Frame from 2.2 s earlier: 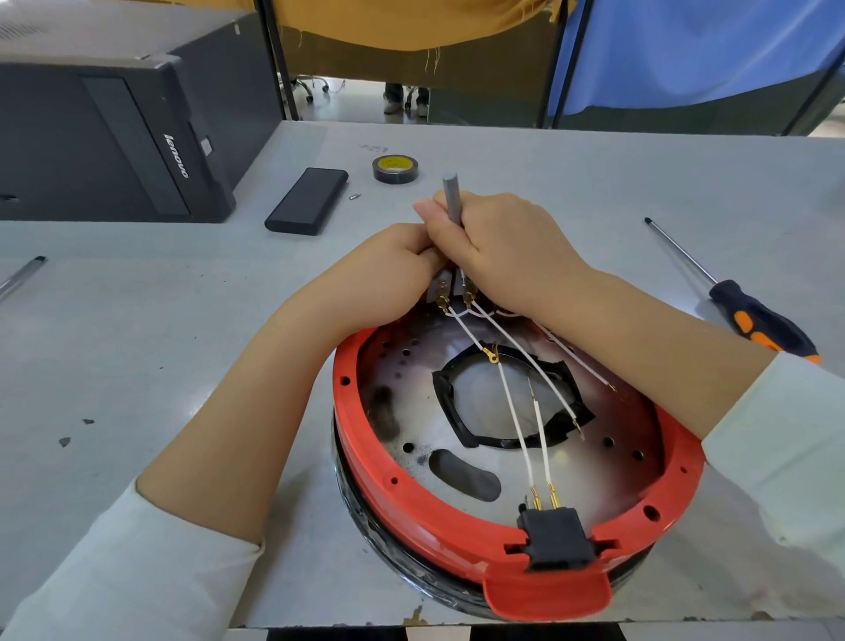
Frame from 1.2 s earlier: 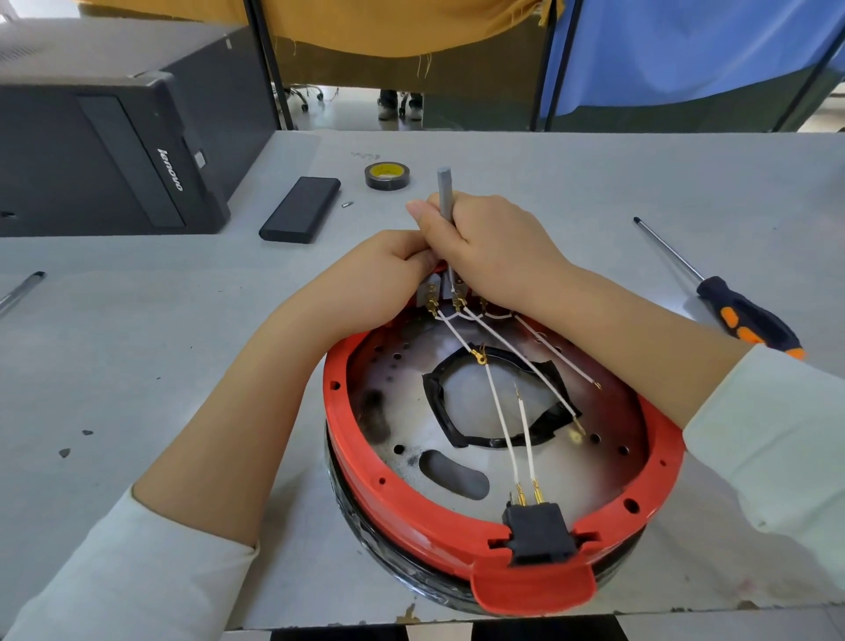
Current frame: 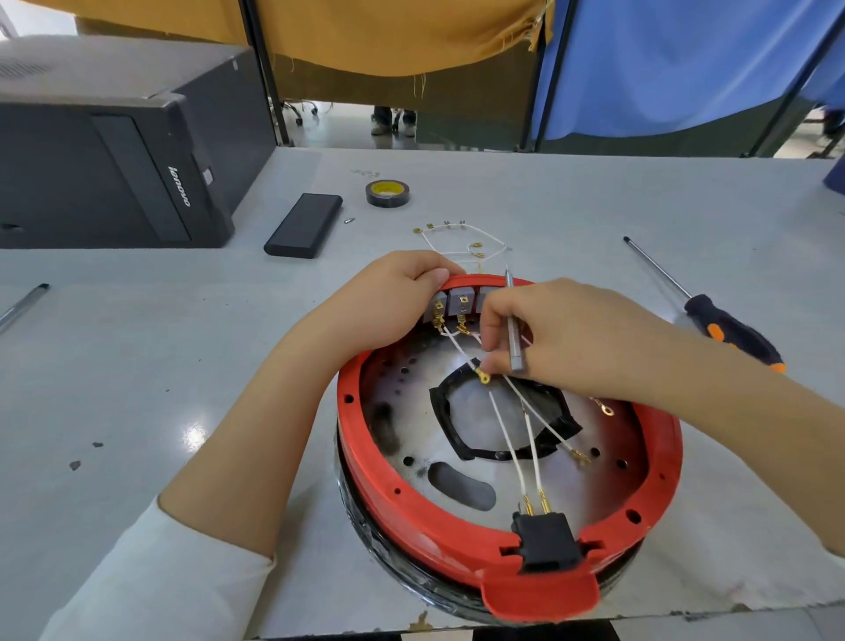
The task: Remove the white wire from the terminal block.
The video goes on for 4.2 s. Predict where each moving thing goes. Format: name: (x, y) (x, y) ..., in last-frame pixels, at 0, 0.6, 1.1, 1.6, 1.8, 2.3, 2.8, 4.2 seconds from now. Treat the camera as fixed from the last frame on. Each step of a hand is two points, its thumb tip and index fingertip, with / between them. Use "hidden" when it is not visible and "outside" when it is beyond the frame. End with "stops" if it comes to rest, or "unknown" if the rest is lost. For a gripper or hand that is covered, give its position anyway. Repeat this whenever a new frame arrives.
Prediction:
small silver screwdriver: (514, 330) (564, 204) (493, 204) (503, 213) (490, 265) (530, 240) (521, 253) (503, 247)
white wire with ring terminal: (522, 397) (529, 261) (480, 242) (467, 248) stops
left hand: (444, 266)/(470, 273) (441, 266)/(471, 273) (443, 265)/(472, 270) (444, 264)/(472, 270) (446, 260)/(466, 253) (440, 263)/(458, 264) stops
right hand: (473, 359)/(490, 346) (503, 232)/(542, 214) (467, 234)/(478, 227) (458, 218)/(476, 220) (447, 282)/(451, 274) (486, 217)/(475, 231) (470, 243)/(508, 262) (471, 248)/(498, 258)

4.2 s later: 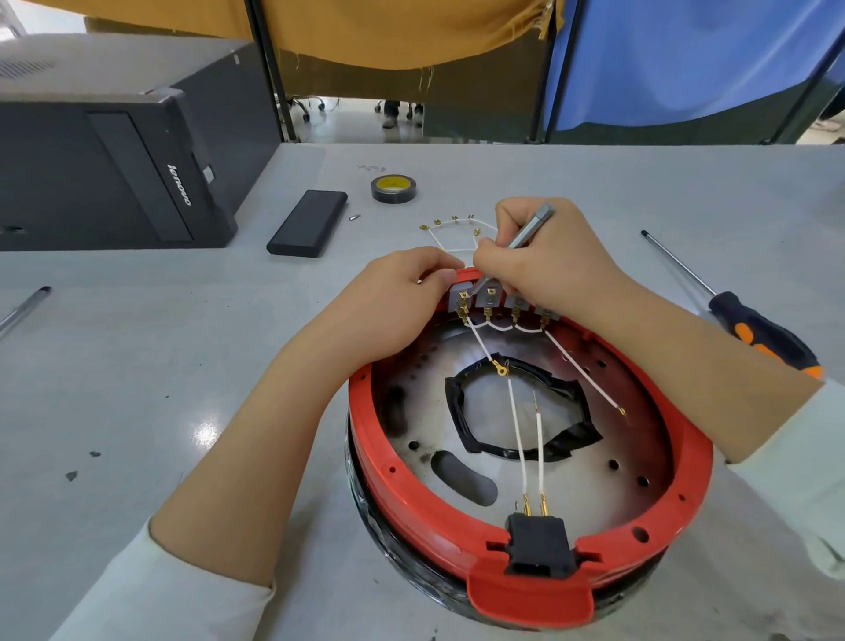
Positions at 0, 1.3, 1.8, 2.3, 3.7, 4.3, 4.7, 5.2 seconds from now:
small silver screwdriver: (515, 244) (507, 247) (509, 253) (509, 248) (502, 259) (516, 240) (511, 244) (503, 232)
right hand: (480, 245)/(509, 256) (473, 246)/(509, 255) (473, 248)/(515, 259) (479, 246)/(516, 255) (476, 262)/(511, 265) (489, 234)/(519, 248) (481, 237)/(509, 254) (474, 242)/(505, 244)

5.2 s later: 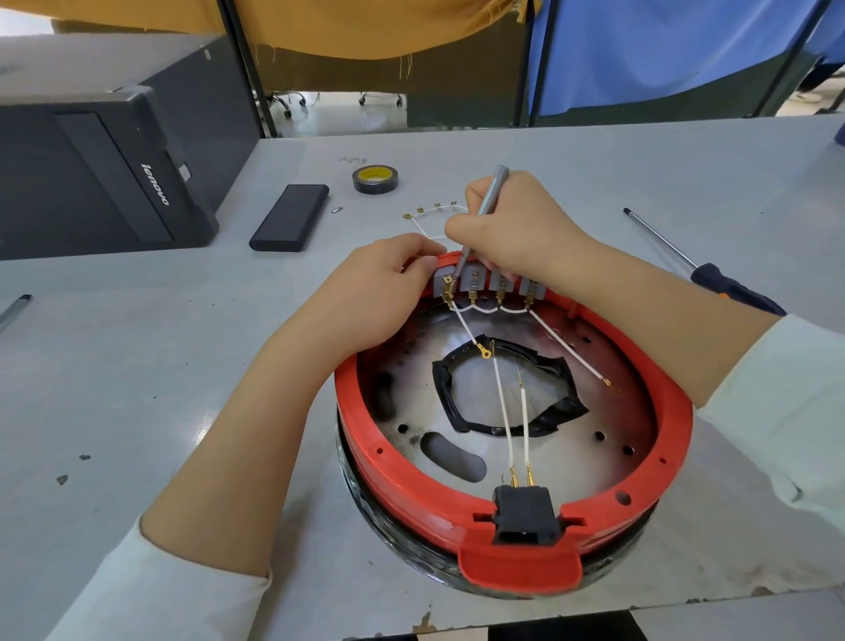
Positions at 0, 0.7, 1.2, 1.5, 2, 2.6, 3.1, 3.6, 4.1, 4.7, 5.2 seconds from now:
small silver screwdriver: (482, 215) (464, 247) (488, 227) (483, 236) (489, 220) (495, 216) (456, 254) (450, 225) (464, 229) (453, 229) (451, 223)
left hand: (431, 249)/(452, 248) (428, 253)/(457, 254) (429, 251)/(454, 246) (429, 249)/(455, 249) (431, 250)/(453, 249) (431, 251)/(452, 247) (430, 244)/(439, 276) (433, 248)/(455, 246) (430, 249)/(453, 248) (433, 249)/(455, 250) (433, 249)/(455, 255)
right hand: (454, 226)/(484, 227) (432, 254)/(472, 254) (454, 223)/(486, 238) (448, 231)/(487, 238) (456, 222)/(489, 231) (466, 212)/(499, 222) (415, 231)/(448, 245) (412, 205)/(447, 242) (424, 203)/(454, 232) (415, 207)/(454, 242) (414, 207)/(450, 241)

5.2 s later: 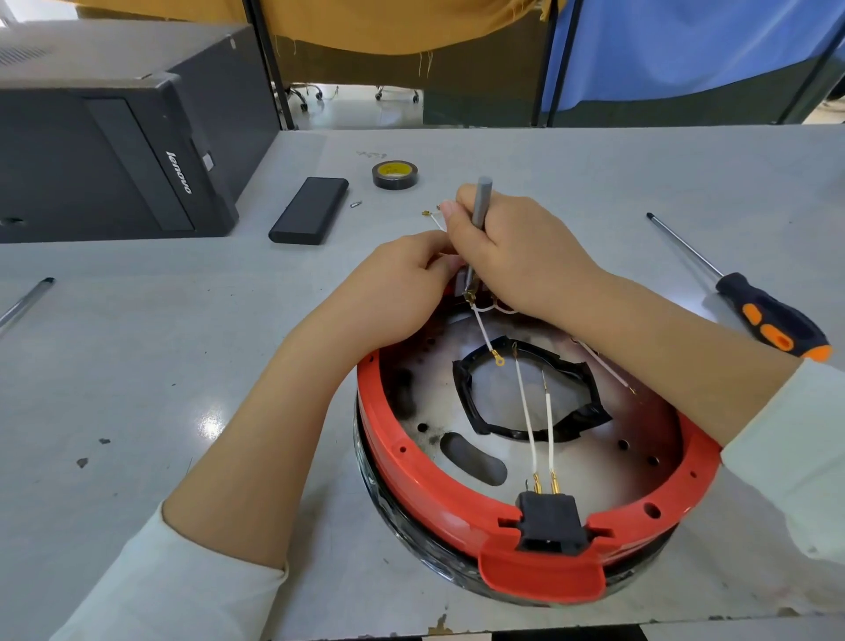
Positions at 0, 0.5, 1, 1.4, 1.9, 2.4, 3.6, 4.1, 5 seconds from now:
small silver screwdriver: (478, 222) (519, 213) (501, 215) (505, 221) (519, 216) (484, 250) (482, 228) (509, 210) (499, 219)
left hand: (457, 248)/(478, 254) (455, 250)/(476, 247) (456, 250)/(482, 249) (456, 250)/(481, 249) (455, 251)/(477, 247) (446, 242)/(460, 269) (448, 248)/(477, 247) stops
right hand: (442, 204)/(477, 240) (482, 198)/(509, 229) (470, 212)/(497, 236) (471, 208)/(498, 235) (482, 201)/(521, 227) (440, 229)/(476, 245) (443, 203)/(484, 243) (475, 183)/(498, 229) (467, 199)/(496, 236)

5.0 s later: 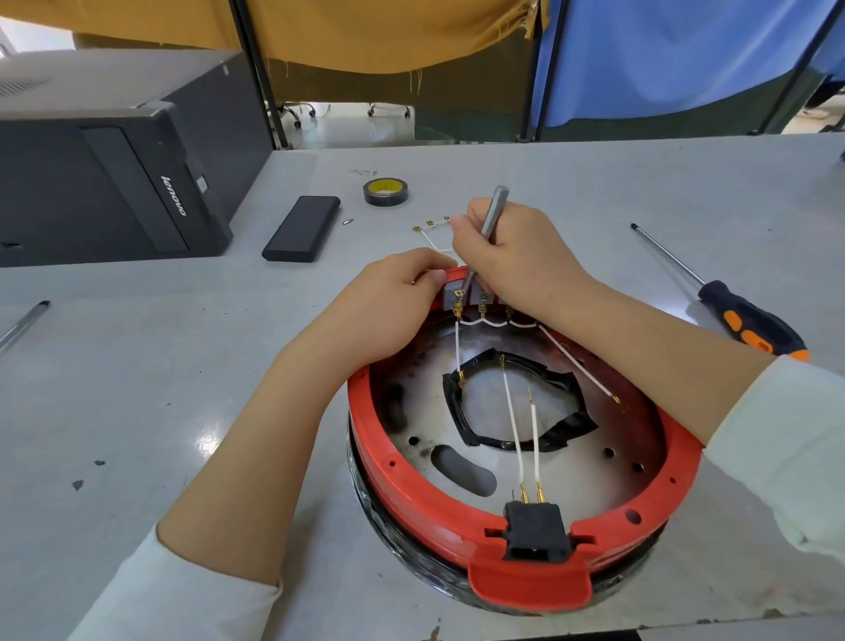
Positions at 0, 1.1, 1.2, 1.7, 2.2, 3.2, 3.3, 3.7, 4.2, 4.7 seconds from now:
small silver screwdriver: (485, 235) (461, 264) (464, 249) (469, 254) (475, 247) (524, 316) (525, 316) (521, 320) (563, 281) (523, 304)
white wire with ring terminal: (458, 348) (458, 348) (458, 348) (458, 348) (458, 348) (493, 384) (487, 387) (486, 386) (495, 391) (500, 396)
left hand: (437, 264)/(460, 258) (437, 261)/(449, 287) (441, 262)/(460, 280) (442, 264)/(460, 288) (440, 262)/(466, 260) (437, 266)/(458, 260) stops
right hand: (453, 216)/(481, 252) (424, 244)/(458, 265) (426, 228)/(461, 262) (435, 229)/(470, 261) (439, 221)/(476, 259) (471, 347)/(500, 334) (473, 350)/(495, 334) (471, 346)/(505, 344) (504, 312)/(524, 310) (507, 343)/(488, 327)

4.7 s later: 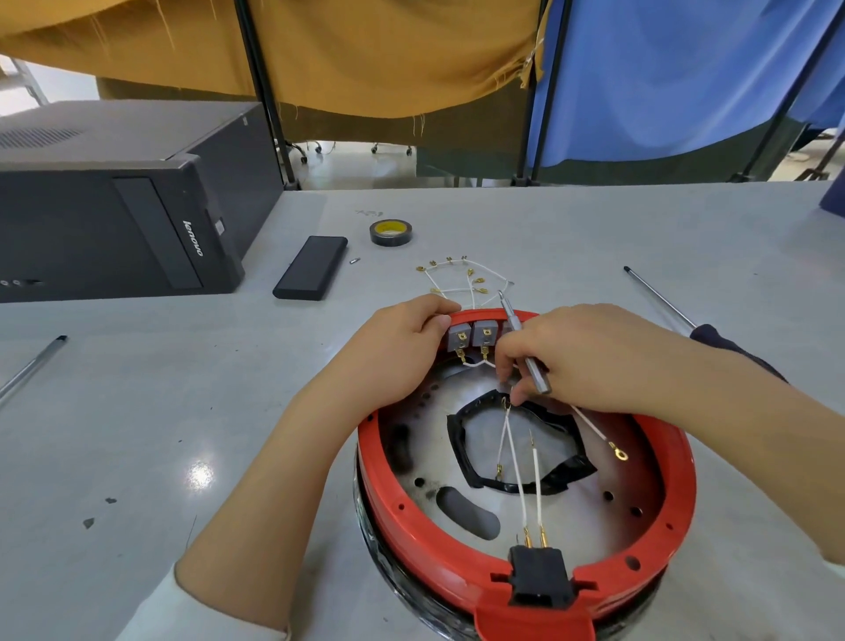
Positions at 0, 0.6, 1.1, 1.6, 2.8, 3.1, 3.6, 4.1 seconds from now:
small silver screwdriver: (524, 348) (578, 260) (515, 262) (569, 278) (555, 277) (545, 283) stops
round cooker base with red rim: (523, 467) (529, 467) (529, 464) (522, 445) stops
white wire with ring terminal: (503, 437) (545, 293) (470, 284) stops
left hand: (442, 310)/(460, 302) (442, 310)/(463, 301) (444, 308)/(465, 300) (433, 307)/(448, 289) (460, 293)/(469, 292) stops
right hand: (509, 385)/(491, 369) (533, 288)/(548, 294) (485, 264)/(496, 279) (560, 216)/(510, 288) (535, 275)/(560, 286) (525, 276)/(554, 291) (519, 279)/(553, 290) (525, 272)/(558, 288)

